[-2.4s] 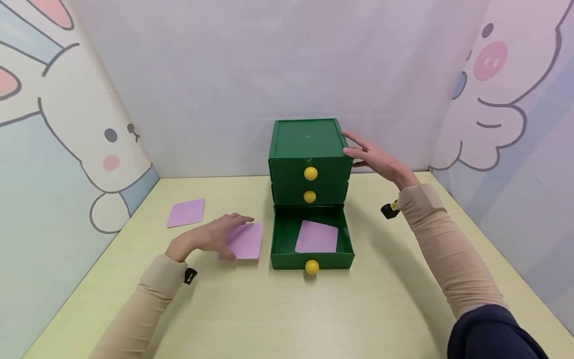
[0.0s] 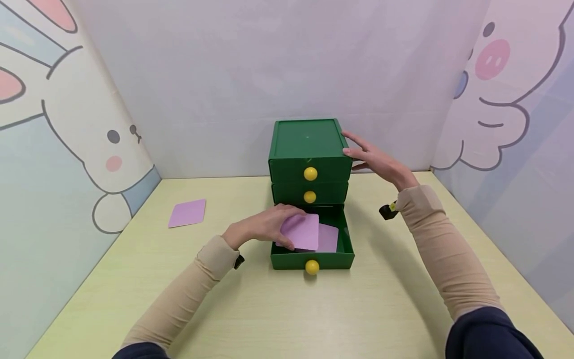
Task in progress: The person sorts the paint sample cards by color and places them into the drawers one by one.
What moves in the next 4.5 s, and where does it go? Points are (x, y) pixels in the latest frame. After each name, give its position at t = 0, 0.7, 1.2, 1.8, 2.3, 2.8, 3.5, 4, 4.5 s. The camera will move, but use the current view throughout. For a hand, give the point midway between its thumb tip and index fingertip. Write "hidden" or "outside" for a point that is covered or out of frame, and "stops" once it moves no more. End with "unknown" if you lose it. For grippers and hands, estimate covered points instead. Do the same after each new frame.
pink paint sample card: (299, 231) (290, 240) stops
pink paint sample card: (187, 213) (187, 213) (191, 210) (198, 212) (215, 209) (233, 213) (265, 220) (290, 225) (312, 228)
left hand: (299, 234) (195, 202) (186, 207) (193, 209) (210, 208) (231, 212) (263, 225) (288, 234) (306, 239)

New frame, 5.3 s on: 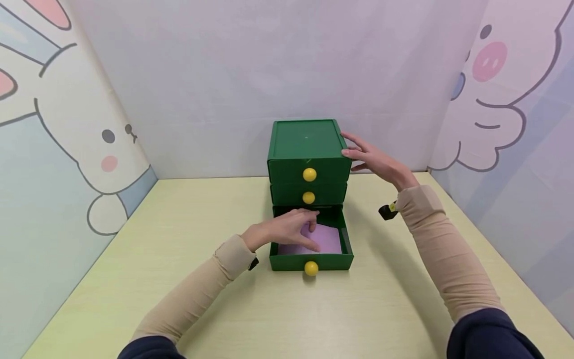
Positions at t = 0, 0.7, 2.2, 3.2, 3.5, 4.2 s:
green drawer with yellow knob: (311, 245) (311, 245) (311, 239) (311, 224) (310, 220) hidden
left hand: (314, 244) (304, 266) (321, 264) (320, 245) (319, 239) unknown

